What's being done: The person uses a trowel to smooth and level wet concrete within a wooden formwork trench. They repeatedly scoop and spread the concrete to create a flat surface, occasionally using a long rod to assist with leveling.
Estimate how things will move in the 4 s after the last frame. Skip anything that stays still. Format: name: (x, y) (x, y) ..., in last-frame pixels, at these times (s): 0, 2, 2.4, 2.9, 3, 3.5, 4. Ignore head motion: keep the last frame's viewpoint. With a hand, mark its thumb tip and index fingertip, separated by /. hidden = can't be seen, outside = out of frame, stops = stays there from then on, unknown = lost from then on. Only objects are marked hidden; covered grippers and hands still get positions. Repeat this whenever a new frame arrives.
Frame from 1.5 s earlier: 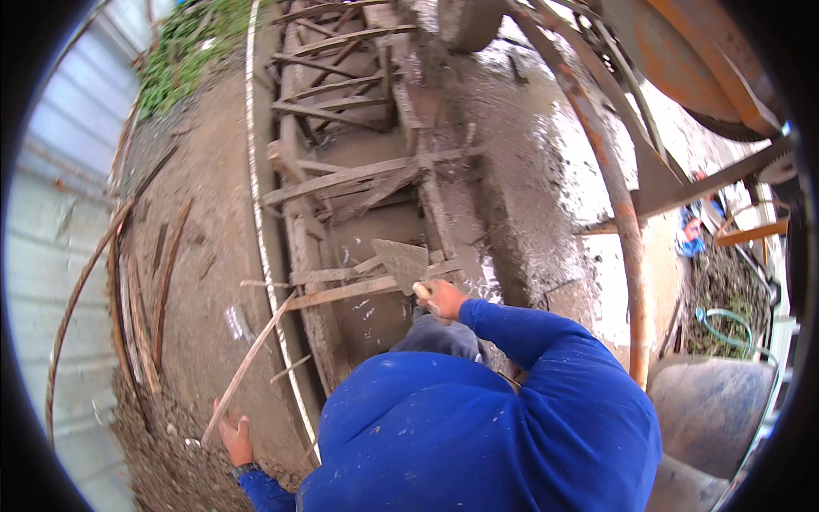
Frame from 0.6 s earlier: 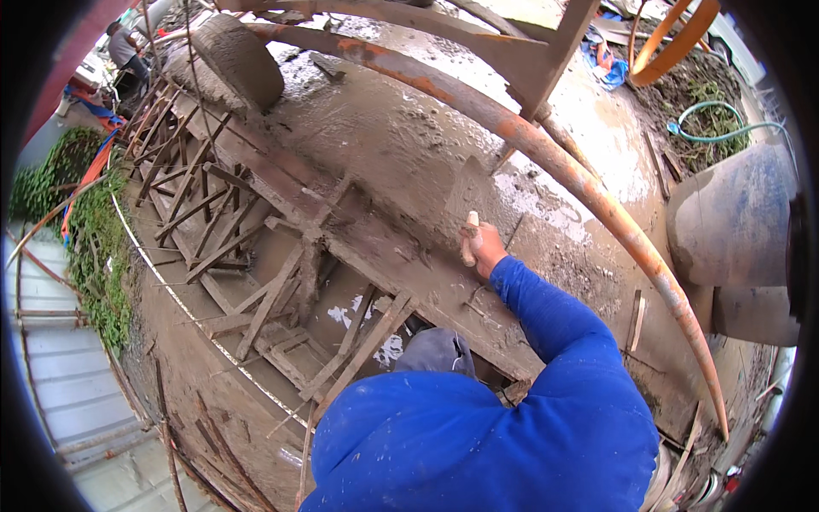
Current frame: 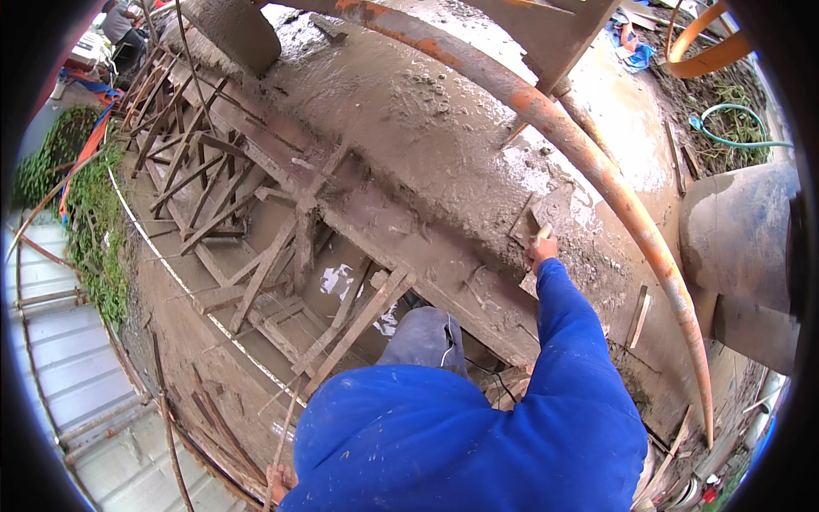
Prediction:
long steel rebar rod: (283, 433) outside (203, 511) (139, 292) (144, 258) (169, 197) (124, 192)
right hand: (542, 238)/(547, 237) outside (210, 503)/(195, 503) (175, 271)/(166, 263) (188, 232)/(178, 226) (227, 199)/(225, 198) (170, 194)/(165, 190)

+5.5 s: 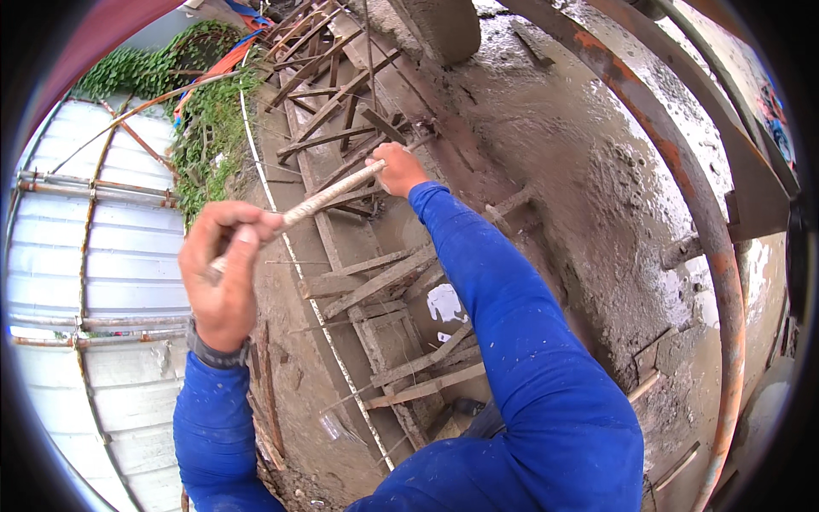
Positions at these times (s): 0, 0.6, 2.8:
long steel rebar rod: (326, 196) (287, 229) (298, 382)
left hand: (248, 226)/(256, 211) (80, 242)/(90, 219) unknown
right hand: (368, 161)/(376, 165) (357, 227)/(361, 225) (326, 377)/(339, 373)

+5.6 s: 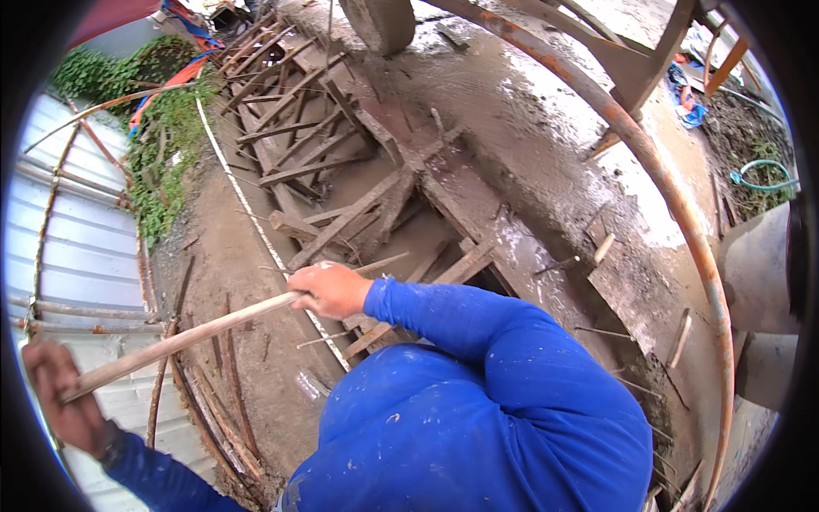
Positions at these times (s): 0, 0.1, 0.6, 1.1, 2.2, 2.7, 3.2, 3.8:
pointed trowel with wooden handle: (599, 234) (599, 234) (599, 234) (621, 244) (492, 238) (483, 232) (477, 231) (466, 225)
long steel rebar rod: (243, 315) (277, 297) (326, 265) (348, 241) (355, 261) (358, 256) (365, 244) (367, 236)
left hand: (59, 356)/(57, 338) (127, 314)/(130, 299) (217, 275)/(220, 266) (207, 237)/(211, 227) (225, 290)/(231, 271) (235, 282)/(242, 261) (249, 265)/(254, 244) (256, 251)/(261, 231)
right hand: (298, 309)/(298, 296) (339, 288)/(337, 278) (599, 189)/(604, 191) (615, 256)/(623, 257) (519, 230)/(529, 229) (508, 228)/(518, 229) (494, 234)/(499, 237) (481, 228)/(486, 232)

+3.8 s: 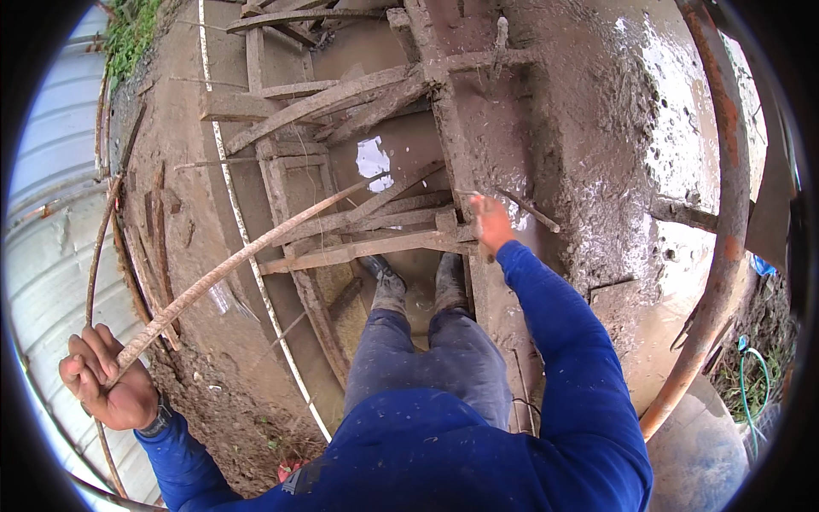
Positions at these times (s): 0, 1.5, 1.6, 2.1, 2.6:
pointed trowel with wooden handle: (458, 177) (463, 178) (457, 170) (491, 170) (497, 161)
long steel rebar rod: (246, 253) (236, 246) (240, 249) (247, 236) (256, 224)
left hand: (81, 376)/(74, 360) (81, 367)/(74, 356) (82, 370)/(76, 359) (75, 362)/(67, 347) (65, 352)/(55, 334)
right hand: (471, 201)/(476, 204) (469, 216)/(479, 209) (465, 206)/(471, 204) (488, 228)/(495, 225) (467, 208)/(487, 202)

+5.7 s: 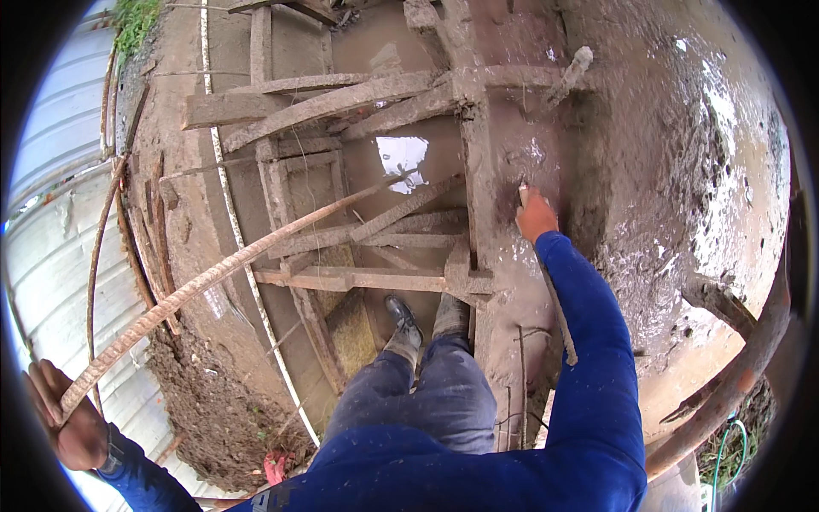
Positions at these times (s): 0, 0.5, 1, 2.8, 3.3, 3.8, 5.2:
pointed trowel with wooden handle: (522, 175) (527, 185) (529, 178) (417, 227) (322, 318) (306, 328) (468, 318)
long steel rebar rod: (241, 257) (229, 265) (226, 262) (139, 445) (133, 391) (153, 394) (129, 387)
right hand: (523, 207)/(532, 194) (526, 215)/(534, 204) (530, 220)/(536, 207) (522, 349)/(540, 296) (384, 385)/(388, 358) (346, 372)/(342, 351) (528, 438)/(541, 394)

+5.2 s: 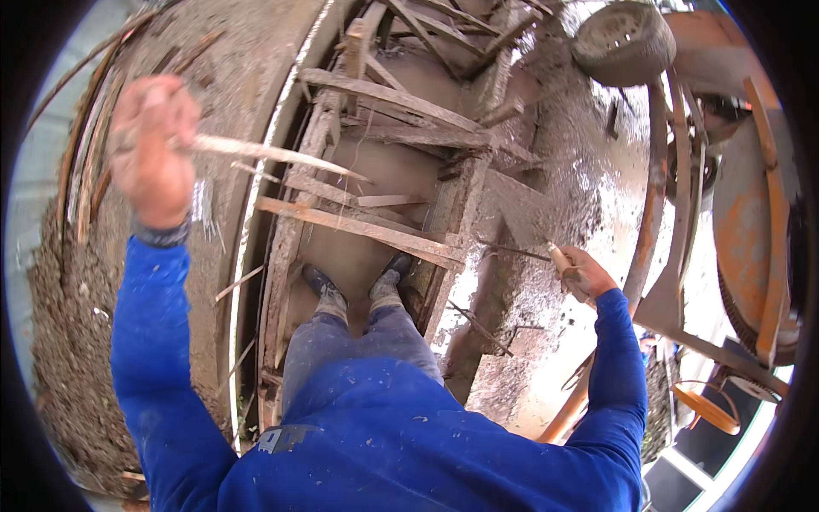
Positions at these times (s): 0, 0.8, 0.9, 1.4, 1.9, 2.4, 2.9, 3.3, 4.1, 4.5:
pointed trowel with wooden handle: (527, 220) (506, 205) (503, 203) (491, 200) (482, 197) stops
long steel rebar rod: (262, 151) (356, 156) (351, 157) (335, 157) (335, 156) (332, 155) (340, 154) (340, 153) (331, 151) (323, 152)
left hand: (154, 98)/(176, 84) (181, 37)/(192, 54) (176, 36)/(184, 58) (157, 10)/(164, 38) (167, 0)/(176, 26) outside/(174, 19) outside/(190, 10) outside/(191, 6) outside/(187, 4) (153, 5)/(157, 26)
right hand: (560, 271)/(554, 259) (510, 240)/(513, 233) (505, 238)/(508, 228) (485, 226)/(490, 215) (471, 211)/(473, 211) (471, 218)/(476, 211) (470, 218)/(477, 212) (470, 219)/(476, 212) (476, 227)/(479, 222) (479, 231)/(485, 225)

